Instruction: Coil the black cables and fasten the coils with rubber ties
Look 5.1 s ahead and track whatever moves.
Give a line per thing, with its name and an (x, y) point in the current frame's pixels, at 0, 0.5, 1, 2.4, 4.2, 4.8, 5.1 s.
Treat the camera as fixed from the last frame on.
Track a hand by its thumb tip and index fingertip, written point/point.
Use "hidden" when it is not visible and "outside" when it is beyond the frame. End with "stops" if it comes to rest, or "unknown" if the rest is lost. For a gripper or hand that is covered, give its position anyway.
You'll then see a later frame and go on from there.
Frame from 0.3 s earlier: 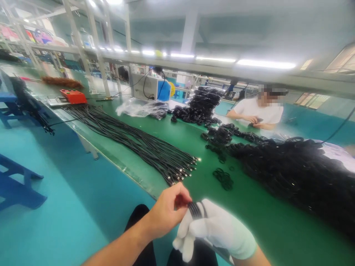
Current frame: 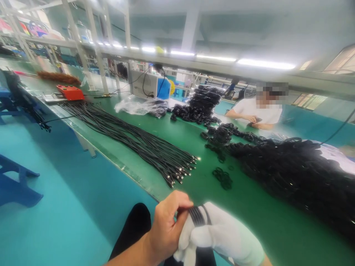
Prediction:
black cable: (197, 216) (199, 212) (203, 208) (217, 194) (235, 192) (214, 187) (209, 191)
left hand: (187, 208)/(192, 208) (196, 211)/(207, 213) (194, 195)/(209, 201) (194, 182)/(192, 178) (210, 198)/(208, 197) (209, 202)/(216, 179) (209, 205)/(206, 191)
right hand: (193, 237)/(180, 248) (198, 225)/(187, 242) (203, 224)/(189, 188) (216, 189)/(206, 183) unknown

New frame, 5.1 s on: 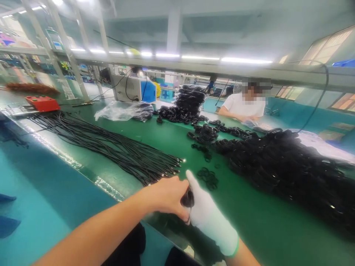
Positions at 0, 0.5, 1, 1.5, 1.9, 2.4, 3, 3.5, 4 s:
black cable: (188, 198) (204, 198) (193, 189) (188, 191) (186, 190) (182, 194) (186, 194) (194, 179) (177, 188)
left hand: (187, 215)/(185, 199) (186, 194)/(187, 196) (190, 182)/(191, 176) (180, 183)/(191, 174) (187, 196)/(184, 198) (173, 188)/(185, 184) (179, 190)/(190, 179) (174, 185)/(177, 179) (177, 183)/(181, 175)
right hand: (182, 210)/(186, 173) (200, 214)/(192, 190) (185, 197)/(183, 179) (192, 200)/(182, 180) (184, 206)/(179, 184) (178, 210)/(175, 184) (192, 182)/(176, 190) (192, 187)/(193, 173) (181, 194)/(177, 183)

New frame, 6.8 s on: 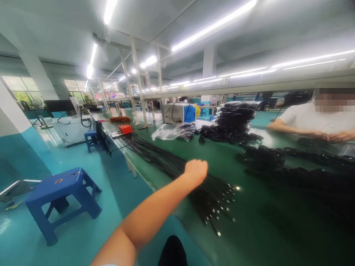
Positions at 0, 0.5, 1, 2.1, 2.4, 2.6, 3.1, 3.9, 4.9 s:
black cable: hidden hidden (268, 233) (271, 239) (278, 264) (269, 236) (286, 230) (295, 236) (276, 236)
left hand: (207, 164)/(205, 167) (161, 127)/(163, 129) (269, 238)/(269, 234) (249, 236)/(246, 241) (261, 250)/(260, 256) (254, 203)/(255, 209) (240, 219)/(241, 228) unknown

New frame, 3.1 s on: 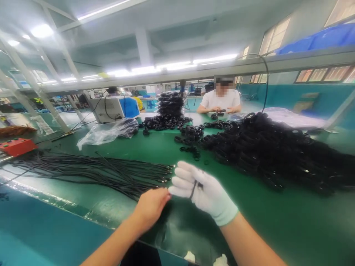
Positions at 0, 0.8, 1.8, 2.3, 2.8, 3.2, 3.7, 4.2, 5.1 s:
black cable: (193, 190) (189, 195) (187, 199) (175, 214) (180, 203) (180, 198) (167, 217) (175, 227) (155, 257)
right hand: (194, 169)/(182, 167) (189, 181)/(174, 173) (185, 188)/(171, 180) (169, 209)/(159, 205) (177, 186)/(168, 179) (177, 184)/(169, 177) (162, 225)/(155, 216) (173, 214)/(163, 223) outside

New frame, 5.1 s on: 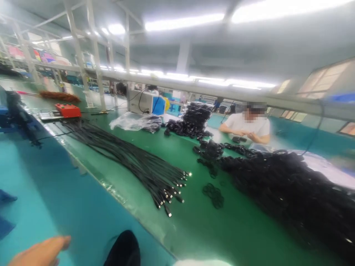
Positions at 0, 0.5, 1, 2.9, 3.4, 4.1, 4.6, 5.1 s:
black cable: (179, 246) (167, 259) (176, 253) (176, 255) (185, 223) (183, 229) (179, 241) (173, 261)
right hand: outside/(149, 256) (216, 219)/(194, 224) (197, 193)/(184, 192) (180, 250)/(166, 247) (180, 211)/(177, 206) (184, 211)/(180, 210) (175, 231)/(166, 224) (169, 245)/(160, 245)

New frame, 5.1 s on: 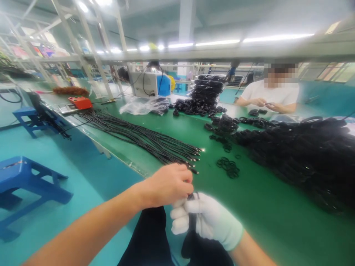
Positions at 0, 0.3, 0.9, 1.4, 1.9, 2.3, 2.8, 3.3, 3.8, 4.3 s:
black cable: (192, 216) (196, 219) (197, 201) (196, 199) (200, 199) (204, 204) (203, 206) (206, 193) (206, 184) (205, 184)
left hand: (189, 191)/(184, 195) (189, 198)/(188, 198) (189, 188)/(189, 187) (190, 200)/(192, 193) (191, 192)/(198, 189) (198, 199)/(211, 195) (194, 190)/(209, 193) (197, 182)/(211, 184) (199, 171)/(203, 174) (198, 177)/(200, 173)
right hand: (188, 205)/(180, 204) (197, 211)/(188, 211) (192, 200)/(180, 206) (194, 213)/(185, 226) (195, 217)/(186, 228) (199, 228)/(192, 239) (205, 195)/(192, 219) (194, 207)/(187, 178) (203, 181)/(191, 177) (198, 183)/(190, 183)

